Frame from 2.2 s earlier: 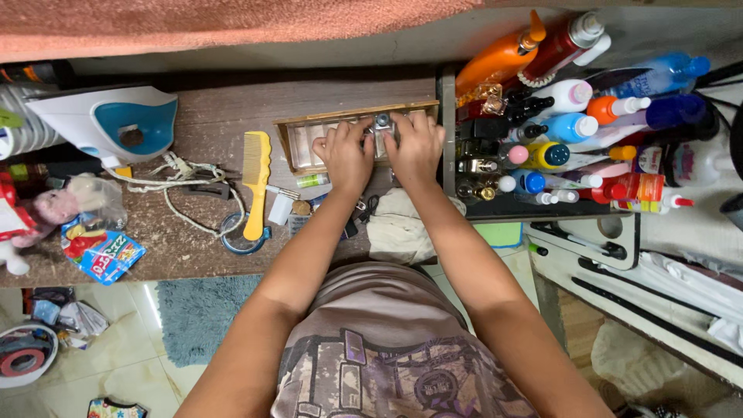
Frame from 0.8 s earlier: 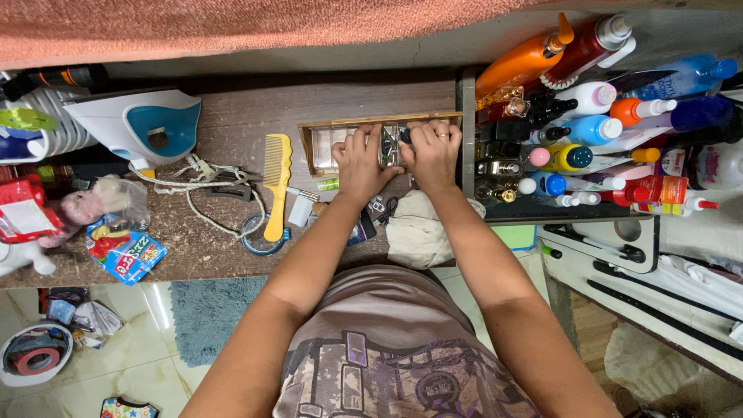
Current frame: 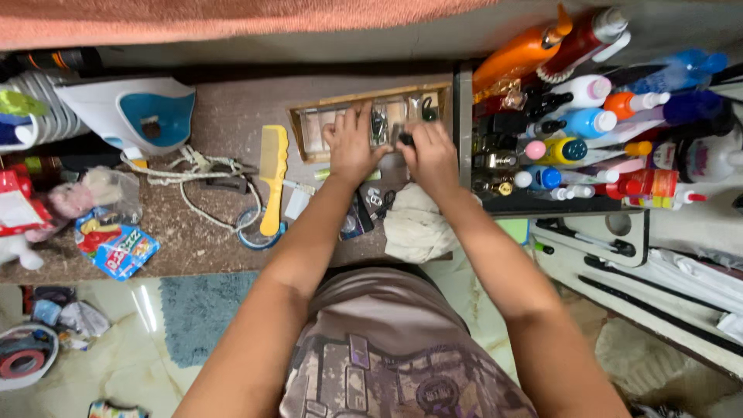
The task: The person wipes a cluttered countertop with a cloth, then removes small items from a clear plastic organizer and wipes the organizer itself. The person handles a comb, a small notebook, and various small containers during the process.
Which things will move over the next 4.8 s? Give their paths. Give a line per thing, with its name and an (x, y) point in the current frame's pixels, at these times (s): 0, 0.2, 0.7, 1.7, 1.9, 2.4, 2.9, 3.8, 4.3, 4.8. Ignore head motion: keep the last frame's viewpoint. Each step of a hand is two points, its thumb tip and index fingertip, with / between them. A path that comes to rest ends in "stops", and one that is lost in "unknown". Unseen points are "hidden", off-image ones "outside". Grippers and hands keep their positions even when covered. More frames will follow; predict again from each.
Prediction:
silver wristwatch: (404, 138) (404, 161) (403, 167) stops
dark green wristwatch: (428, 110) (428, 110) (428, 110) (435, 116) (442, 139) (431, 156) (430, 158) (448, 163) (467, 160) (435, 156)
left hand: (389, 152)/(368, 104) (385, 150)/(370, 106) (379, 161)/(386, 136) (372, 154)/(386, 138) (378, 157)/(387, 138) (421, 124)/(417, 97) (417, 112)/(413, 110) (432, 185)/(428, 161) (456, 152)/(457, 144) (407, 143)/(416, 129)
right hand: (401, 148)/(408, 134) (398, 168)/(404, 154) (416, 151)/(419, 136) (438, 128)/(446, 109) (442, 149)/(443, 133) (424, 167)/(433, 154) (430, 170)/(432, 151) (437, 177)/(448, 160) (443, 177)/(457, 166) (435, 175)/(444, 157)

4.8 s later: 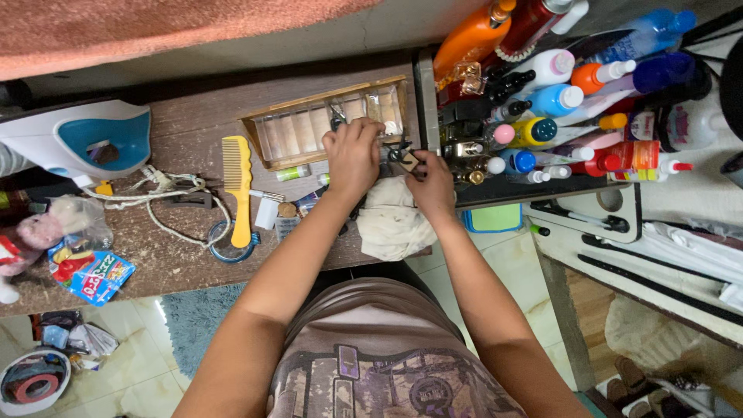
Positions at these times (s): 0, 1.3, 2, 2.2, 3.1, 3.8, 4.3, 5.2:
tan key tag: hidden hidden hidden hidden (394, 113) hidden hidden (386, 126)
left hand: (375, 144)/(383, 129) (368, 151)/(375, 146) (368, 148)/(374, 144) (368, 147)/(374, 144) (338, 188)/(344, 173) (353, 154)/(366, 132) (352, 157)/(365, 145) (352, 159)/(364, 145)
right hand: (411, 173)/(418, 154) (412, 138)/(397, 129) (391, 142)/(395, 134) (397, 141)/(400, 132) (373, 191)/(360, 179) (378, 133)/(384, 108) (382, 135)/(385, 102) (392, 136)/(397, 120)

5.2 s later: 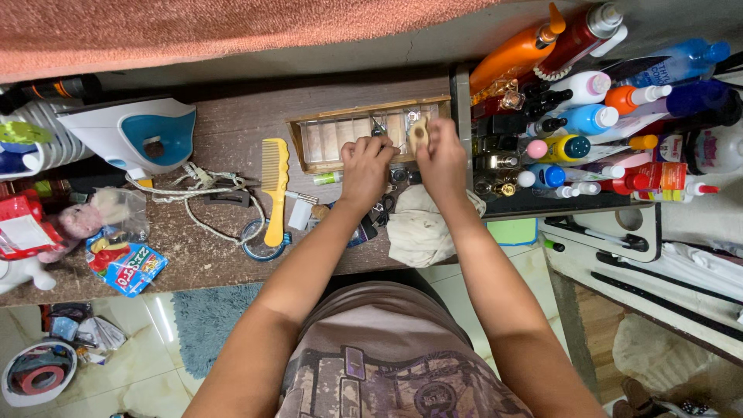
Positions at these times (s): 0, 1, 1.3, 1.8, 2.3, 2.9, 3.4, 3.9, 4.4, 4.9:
tan key tag: (419, 136) (382, 198) stops
small white plastic piece: (413, 117) (410, 120) (410, 134) (419, 148) (394, 192) stops
left hand: (381, 166)/(394, 153) (374, 174)/(389, 146) (373, 167)/(390, 146) (378, 160)/(388, 145) (380, 158)/(389, 145) (380, 157)/(389, 142) (381, 157)/(389, 145) (382, 157)/(389, 145) (381, 157)/(388, 145) (375, 155)/(378, 140)
right hand: (423, 145)/(428, 130) (413, 146)/(407, 117) (415, 143)/(411, 130) (417, 154)/(418, 145) (417, 155)/(417, 144) (417, 132)/(411, 129) (415, 144)/(413, 141) (421, 147)/(410, 144) (411, 156)/(411, 150) (417, 158)/(421, 160)

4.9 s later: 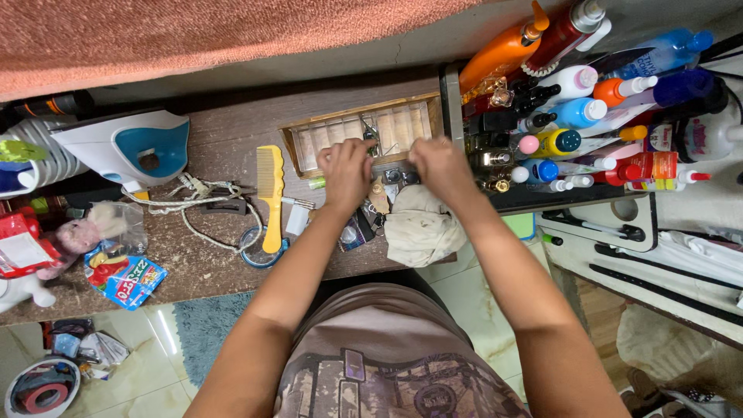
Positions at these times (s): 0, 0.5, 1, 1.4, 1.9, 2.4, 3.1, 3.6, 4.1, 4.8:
bunch of metal keys: (370, 135) (370, 135) (374, 134) (375, 136) (375, 141) (378, 164) (369, 202) stops
left hand: (371, 157)/(372, 142) (355, 160)/(355, 143) (357, 165)/(357, 146) (358, 163)/(358, 157) (358, 165)/(358, 158) (352, 165)/(357, 155) (349, 178)/(357, 166) (348, 170)/(354, 164) (349, 168)/(356, 165) (358, 169)/(361, 164)
right hand: (412, 158)/(416, 160) (381, 181)/(381, 171) (380, 148)/(375, 124) (384, 142)/(382, 124) (385, 137)/(385, 129) (394, 171)/(398, 172) (392, 179)/(390, 166) (396, 160)/(385, 144) (393, 164)/(387, 159) (385, 197)/(382, 193)

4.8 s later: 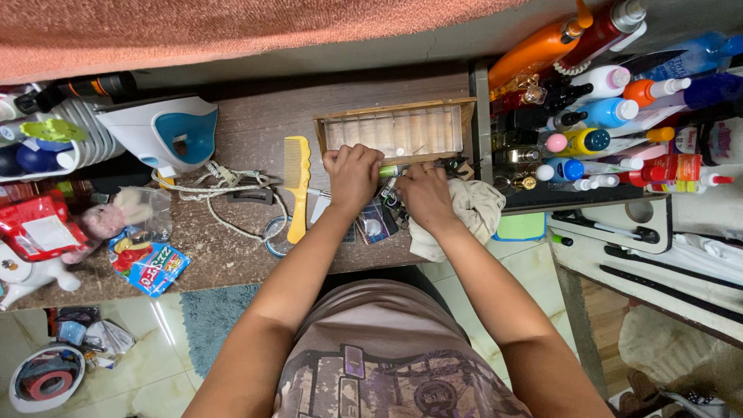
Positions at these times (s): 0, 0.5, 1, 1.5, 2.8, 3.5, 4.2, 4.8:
clear plastic organizer: (394, 134) (394, 134) (394, 134) (394, 134) (394, 142) (390, 142) (395, 149) (383, 176)
left hand: (377, 164)/(379, 159) (377, 165)/(379, 161) (378, 163)/(380, 160) (371, 167)/(372, 159) (368, 175)/(371, 171) (367, 175)/(369, 173) (366, 179)/(371, 174) (336, 162)/(312, 146)
right hand: (402, 192)/(399, 188) (393, 139)/(393, 129) (399, 139)/(401, 132) (403, 196)/(403, 189) (409, 168)/(405, 165) (438, 164)/(418, 153) (432, 156)/(428, 155) (422, 172)/(419, 165)

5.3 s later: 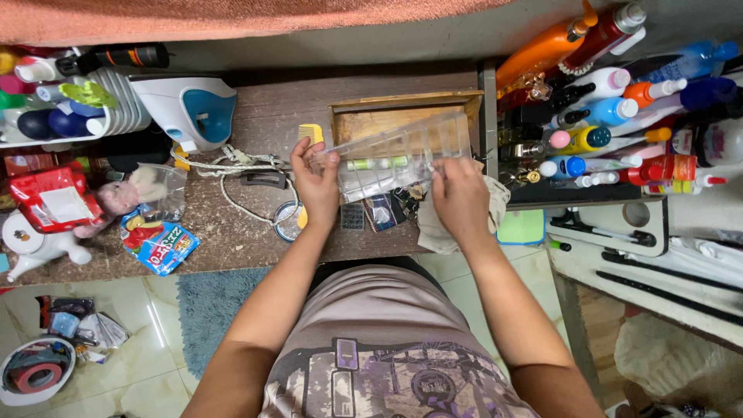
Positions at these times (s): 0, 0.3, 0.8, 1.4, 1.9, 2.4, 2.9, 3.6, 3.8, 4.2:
clear plastic organizer: (395, 158) (396, 156) (392, 156) (392, 162) (388, 159) (401, 164) (399, 171) (396, 144) (407, 146) (408, 117)
off-white cloth: (459, 216) (459, 216) (459, 216) (459, 216) (459, 216) (459, 216) (459, 216) (465, 219) (450, 219) (381, 200)
left hand: (334, 154)/(308, 139) (338, 161)/(313, 144) (332, 159)/(309, 148) (332, 162)/(306, 149) (346, 172)/(311, 148) (366, 212)/(347, 179) (356, 206)/(340, 179) (331, 174)/(335, 177) (345, 179)/(346, 177) (361, 194)/(344, 174)
right hand: (434, 176)/(434, 165) (405, 191)/(428, 165) (401, 174)/(411, 166) (392, 191)/(414, 161) (395, 186)/(407, 164) (429, 164)/(425, 163) (433, 189)/(431, 179) (478, 206)/(488, 188) (457, 200)/(474, 177) (382, 187)/(398, 145)

